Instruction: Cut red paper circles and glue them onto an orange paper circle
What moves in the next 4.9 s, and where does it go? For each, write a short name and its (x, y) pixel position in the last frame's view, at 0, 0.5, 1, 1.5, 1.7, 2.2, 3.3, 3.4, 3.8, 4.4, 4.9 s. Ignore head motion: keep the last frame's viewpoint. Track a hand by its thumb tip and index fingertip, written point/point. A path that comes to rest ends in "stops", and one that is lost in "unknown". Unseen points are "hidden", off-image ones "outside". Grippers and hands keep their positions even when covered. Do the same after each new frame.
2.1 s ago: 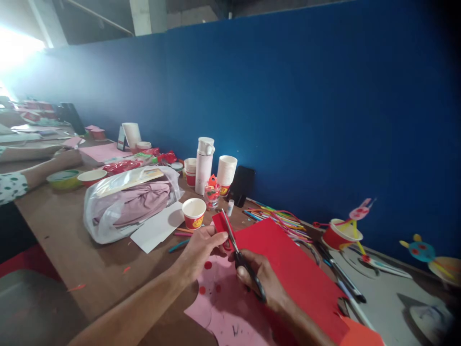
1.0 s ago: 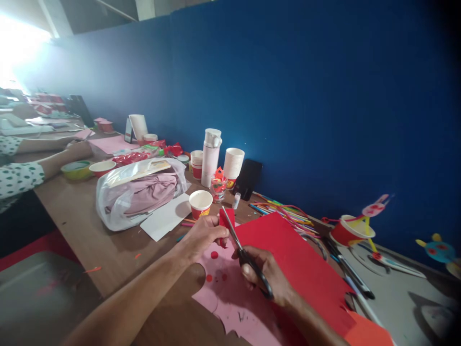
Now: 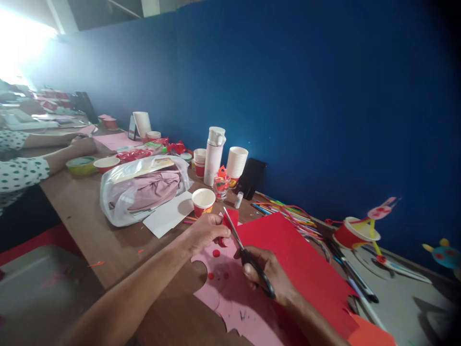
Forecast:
small red paper piece: (231, 218) (230, 219) (237, 215) (235, 218) (236, 218) (238, 216) (239, 220) (239, 221) (238, 224) (244, 219) (241, 225)
left hand: (230, 234)/(228, 238) (231, 236)/(229, 239) (237, 225)/(234, 233) (233, 230)/(227, 239) (231, 231)/(225, 239) (234, 227)/(228, 237) (231, 231)/(228, 237) (231, 231)/(228, 237) (228, 234)/(224, 239) (237, 224)/(235, 232) (232, 227)/(232, 232)

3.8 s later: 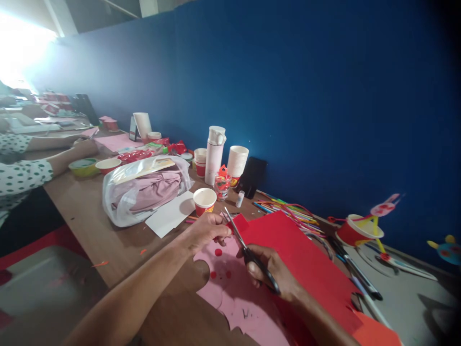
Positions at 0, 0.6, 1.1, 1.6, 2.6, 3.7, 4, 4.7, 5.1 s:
small red paper piece: (240, 223) (245, 218) (243, 224) (243, 225) (244, 226) (242, 232) (239, 233) (234, 233) (238, 228)
left hand: (230, 233)/(226, 238) (239, 223)/(237, 231) (234, 226)/(234, 231) (233, 227)/(231, 232) (234, 226)/(232, 233) (233, 228)/(233, 231) (232, 230)/(233, 231) (230, 232)/(231, 234) (239, 224)/(235, 232)

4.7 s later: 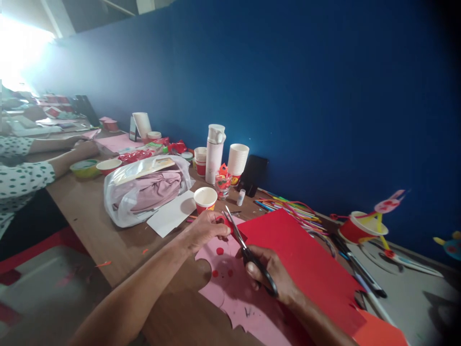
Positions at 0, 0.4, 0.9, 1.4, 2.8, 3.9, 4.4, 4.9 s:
small red paper piece: (235, 232) (239, 227) (234, 228) (232, 230) (232, 230) (235, 228) (234, 226) (234, 221)
left hand: (231, 231)/(232, 233) (239, 223)/(236, 231) (236, 227)/(236, 232) (232, 228)/(229, 234) (234, 229)/(232, 232) (239, 224)/(236, 232) (236, 224)/(235, 232) (233, 227)/(234, 233)

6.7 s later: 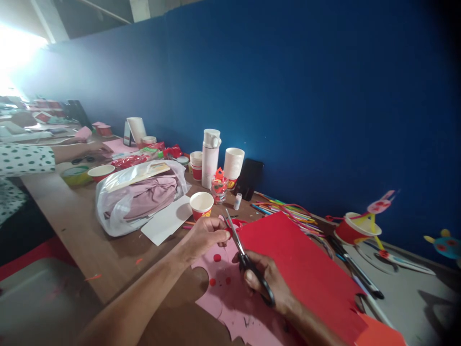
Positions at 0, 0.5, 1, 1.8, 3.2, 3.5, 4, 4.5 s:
black-handled scissors: (244, 258) (245, 257) (245, 258) (244, 258) (277, 246) (278, 244) (280, 250) (280, 250)
small red paper piece: (236, 226) (236, 225) (237, 229) (236, 232) (230, 247) (231, 249) hidden hidden
left hand: (231, 235)/(230, 239) (232, 233)/(230, 238) (230, 235)/(228, 240) (228, 235)/(226, 241) (239, 224)/(234, 230) (243, 229)/(238, 236) (249, 244)/(247, 252) (247, 237)/(244, 248)
right hand: (244, 275)/(235, 268) (244, 275)/(235, 268) (245, 275)/(235, 267) (244, 276)/(235, 269) (285, 260)/(282, 257) (278, 243)/(278, 249) (252, 248)/(252, 258) (256, 241)/(256, 252)

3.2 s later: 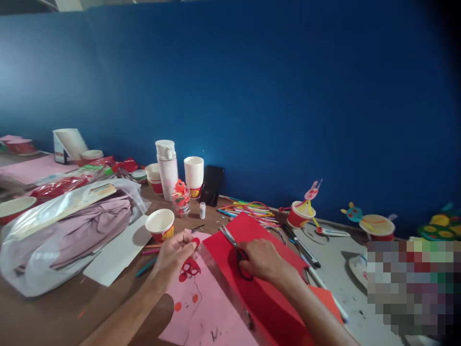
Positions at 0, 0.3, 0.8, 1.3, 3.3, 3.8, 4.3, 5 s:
small red paper piece: (189, 268) (191, 269) hidden hidden (176, 261) (184, 250) (195, 248) (182, 243)
red paper circle: hidden hidden (210, 256) (213, 255) (190, 283) stops
left hand: (198, 241)/(194, 248) (203, 244)/(199, 253) (209, 258)/(209, 267) (206, 253)/(204, 265) (190, 242)/(186, 247) (198, 256)/(188, 259) (200, 258)/(200, 256) (187, 246)/(187, 248)
right hand: (247, 262)/(245, 259) (238, 248)/(240, 253) (213, 261)/(214, 272) (216, 254)/(217, 264) (200, 287)/(187, 287) (191, 282)/(190, 276) (203, 264)/(202, 266) (251, 266)/(249, 253)

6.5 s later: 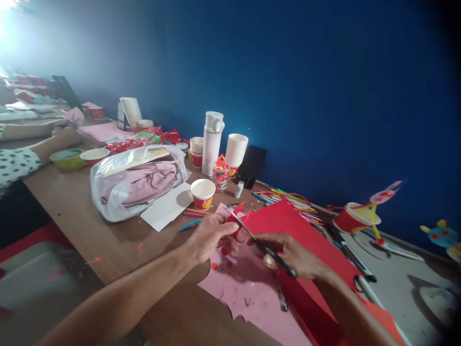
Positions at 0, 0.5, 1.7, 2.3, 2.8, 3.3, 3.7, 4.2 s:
black-handled scissors: (258, 242) (269, 230) (279, 226) (276, 222) stops
small red paper piece: (232, 225) (229, 223) (209, 244) stops
thin red paper scrap: (240, 210) (237, 232) (224, 175) (224, 163) (227, 160) (226, 161) (227, 162) (224, 162)
left hand: (241, 224)/(238, 229) (238, 221)/(236, 228) (225, 181)/(224, 184) (224, 164)/(227, 166) (231, 162)/(224, 169) (234, 168)/(230, 168) (231, 166)/(226, 172) (228, 194)/(227, 199)
right hand: (261, 259)/(250, 249) (268, 243)/(260, 236) (284, 231)/(280, 227) stops

